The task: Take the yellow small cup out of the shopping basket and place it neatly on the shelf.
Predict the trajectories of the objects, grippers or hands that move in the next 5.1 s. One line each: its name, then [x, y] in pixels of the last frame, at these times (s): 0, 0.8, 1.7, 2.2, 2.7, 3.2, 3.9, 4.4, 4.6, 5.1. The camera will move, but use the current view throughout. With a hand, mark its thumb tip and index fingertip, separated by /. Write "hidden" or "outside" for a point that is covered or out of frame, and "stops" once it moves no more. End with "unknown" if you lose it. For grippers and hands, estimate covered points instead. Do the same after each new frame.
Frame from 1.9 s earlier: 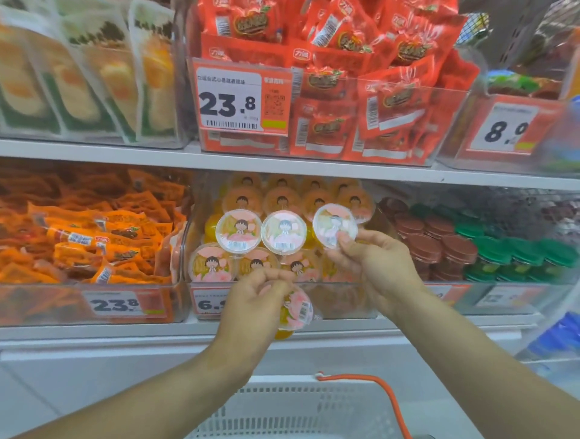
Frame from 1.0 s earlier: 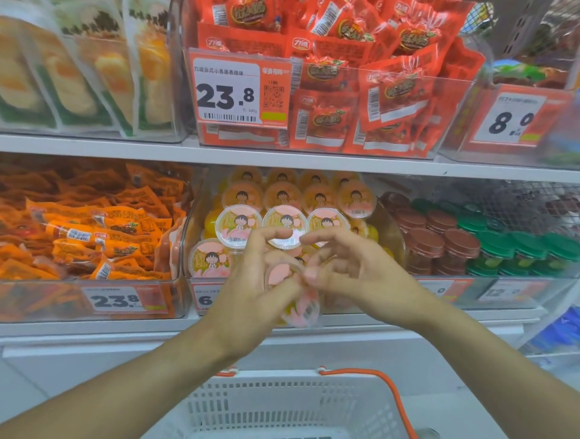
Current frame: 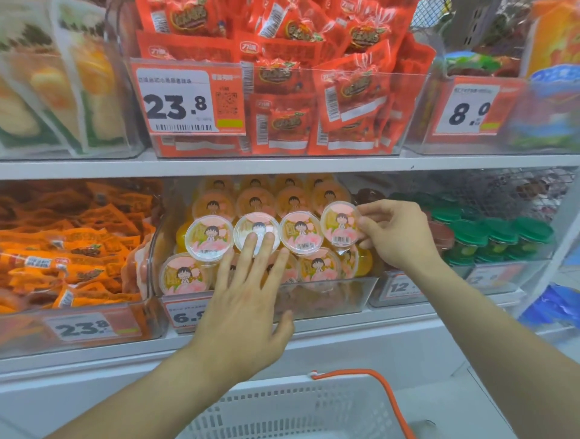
left hand: [290, 311]/[282, 252] [305, 301]/[303, 245] [292, 296]/[297, 246] [288, 299]/[297, 245] [282, 285]/[274, 226] [276, 277]/[261, 230] [257, 265]/[234, 223] [254, 324]/[210, 275] [250, 334]/[217, 278] [270, 337]/[248, 281]
right hand: [362, 217]/[357, 213] [331, 240]/[338, 204] [331, 250]/[339, 215] [331, 256]/[337, 220] [319, 255]/[328, 211] [281, 273]/[294, 224] [279, 258]/[289, 216] [269, 329]/[268, 277] [268, 330]/[273, 278] [341, 295]/[344, 273]

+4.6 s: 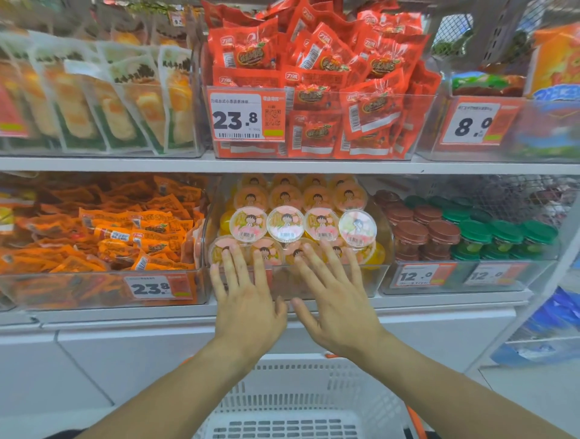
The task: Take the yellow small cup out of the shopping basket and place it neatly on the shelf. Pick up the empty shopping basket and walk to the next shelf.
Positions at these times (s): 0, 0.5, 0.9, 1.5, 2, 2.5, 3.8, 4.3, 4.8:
white shopping basket with orange handles: [292, 410] [292, 410] [292, 410] [292, 410] [292, 410] outside [261, 403] outside hidden
left hand: [278, 304]/[253, 258] [295, 307]/[278, 261] [323, 320]/[316, 264] [313, 267]/[304, 217] [284, 326]/[285, 324] [162, 430]/[156, 419] unknown
right hand: [294, 299]/[299, 259] [356, 275]/[359, 259] [339, 270]/[346, 230] [324, 248]/[330, 213] [332, 313]/[333, 316] [402, 414]/[406, 375] [236, 348]/[254, 375] outside unknown

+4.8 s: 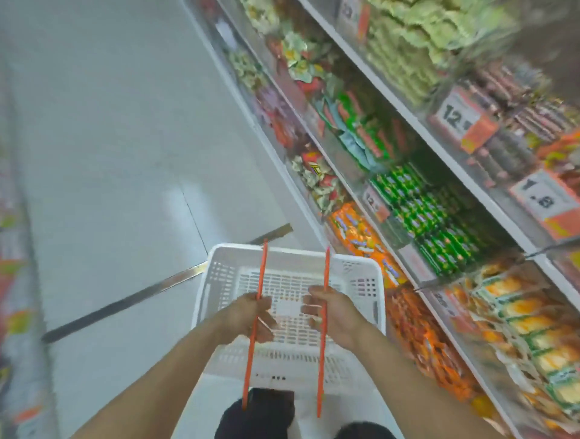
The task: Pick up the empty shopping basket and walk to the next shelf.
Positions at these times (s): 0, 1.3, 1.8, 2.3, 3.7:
white shopping basket with orange handles: [289, 317] [49, 59] outside outside [8, 64]
left hand: [273, 301]/[273, 311] outside outside outside outside
right hand: [306, 292]/[306, 290] outside/[60, 4] outside outside outside

